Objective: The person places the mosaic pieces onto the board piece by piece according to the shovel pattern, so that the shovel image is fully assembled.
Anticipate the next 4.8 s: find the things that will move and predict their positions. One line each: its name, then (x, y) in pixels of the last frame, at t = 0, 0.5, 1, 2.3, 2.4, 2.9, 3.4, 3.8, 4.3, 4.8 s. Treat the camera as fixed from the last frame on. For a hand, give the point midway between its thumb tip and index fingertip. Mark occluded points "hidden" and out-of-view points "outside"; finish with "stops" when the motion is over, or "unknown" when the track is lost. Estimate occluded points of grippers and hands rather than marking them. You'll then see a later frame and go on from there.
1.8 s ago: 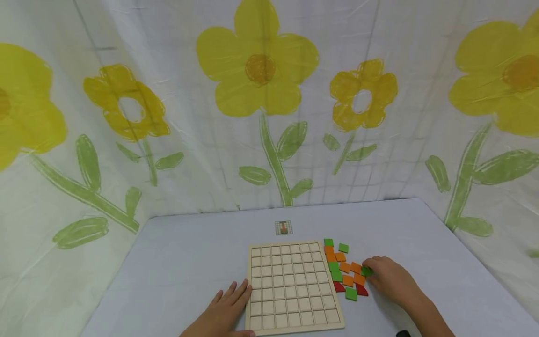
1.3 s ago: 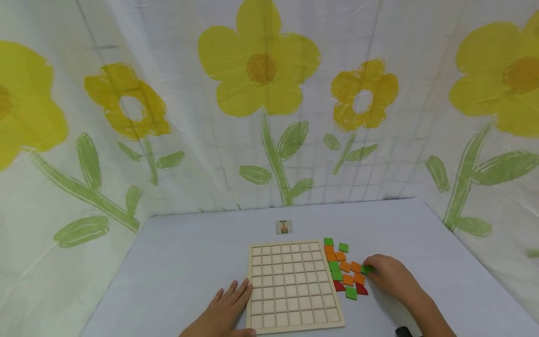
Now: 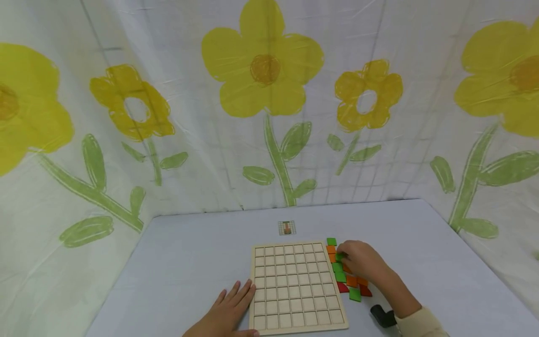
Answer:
green square tile: (339, 257) (337, 256) (334, 254) (323, 254) (322, 254) (312, 251) (303, 250) (294, 250) (283, 250) (280, 250)
right hand: (336, 260) (332, 260) (330, 258) (320, 256) (319, 256) (309, 254) (300, 253) (290, 252) (279, 253) (276, 252)

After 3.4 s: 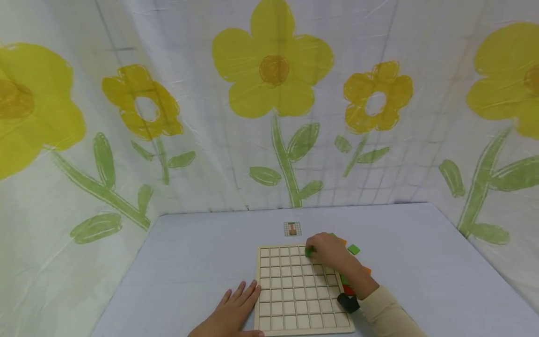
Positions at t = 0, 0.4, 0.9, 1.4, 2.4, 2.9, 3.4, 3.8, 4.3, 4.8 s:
green square tile: (309, 252) (299, 251) (288, 251) stops
right hand: (306, 254) (296, 254) (285, 254) (282, 253) (281, 252) (293, 244) (322, 237) (328, 241) stops

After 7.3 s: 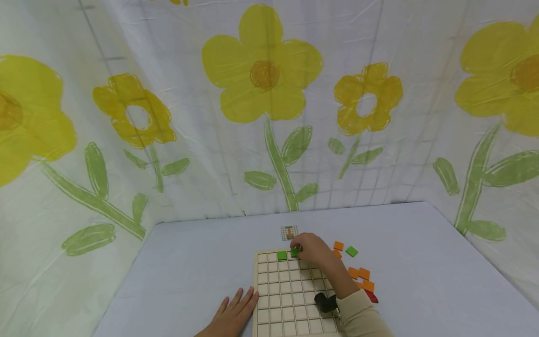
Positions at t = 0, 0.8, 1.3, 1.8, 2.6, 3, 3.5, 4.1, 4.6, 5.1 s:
green square tile: (352, 251) (352, 251) (351, 250) (350, 250) (347, 248) (342, 249) (338, 241) (323, 243) (315, 247) (306, 251)
right hand: (291, 251) (289, 253) (307, 244) (349, 250) (349, 251) (343, 248) (336, 239) (320, 240) (312, 243) (303, 248)

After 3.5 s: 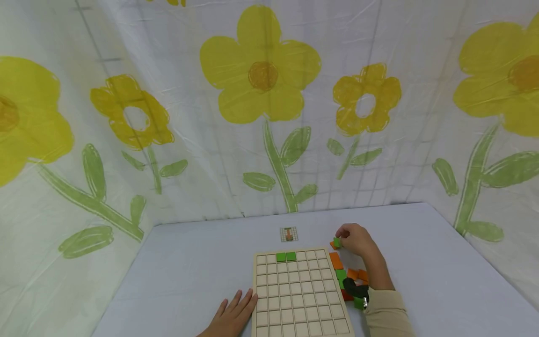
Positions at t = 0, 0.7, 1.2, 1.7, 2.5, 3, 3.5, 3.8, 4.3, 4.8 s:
green square tile: (338, 242) (322, 245) (314, 248) (305, 252) (300, 256) stops
right hand: (335, 240) (319, 241) (311, 244) (302, 249) (297, 255) (303, 249) (335, 245) (334, 248) (333, 249) (325, 248)

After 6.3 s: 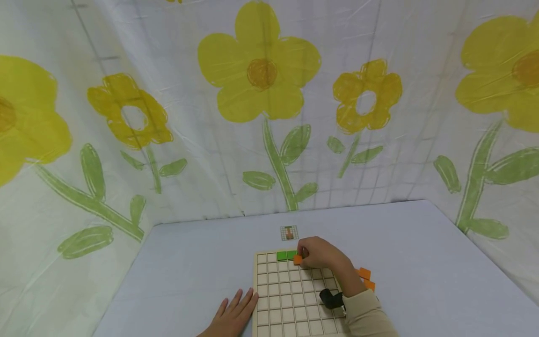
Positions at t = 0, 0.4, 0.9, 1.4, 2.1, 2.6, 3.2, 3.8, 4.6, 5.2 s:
orange square tile: hidden hidden hidden hidden (335, 257) (336, 258) (336, 259) (324, 263) (304, 272) (295, 278)
right hand: (296, 261) (292, 265) (291, 266) (313, 257) (334, 258) (336, 255) (334, 256) (321, 259) (302, 268) (295, 271)

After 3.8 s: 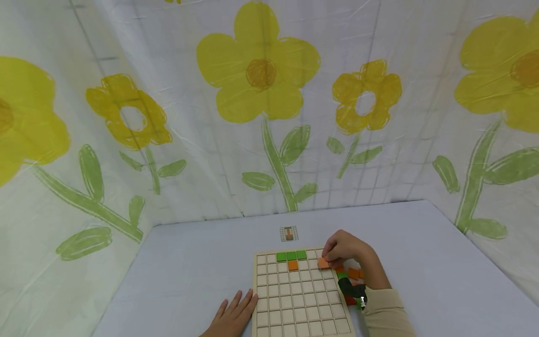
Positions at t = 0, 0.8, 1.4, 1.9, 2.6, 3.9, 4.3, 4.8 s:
orange square tile: (323, 263) (304, 272) (295, 279) stops
right hand: (321, 259) (301, 268) (295, 272) (290, 276) (289, 277) (325, 290) (339, 275) (336, 271)

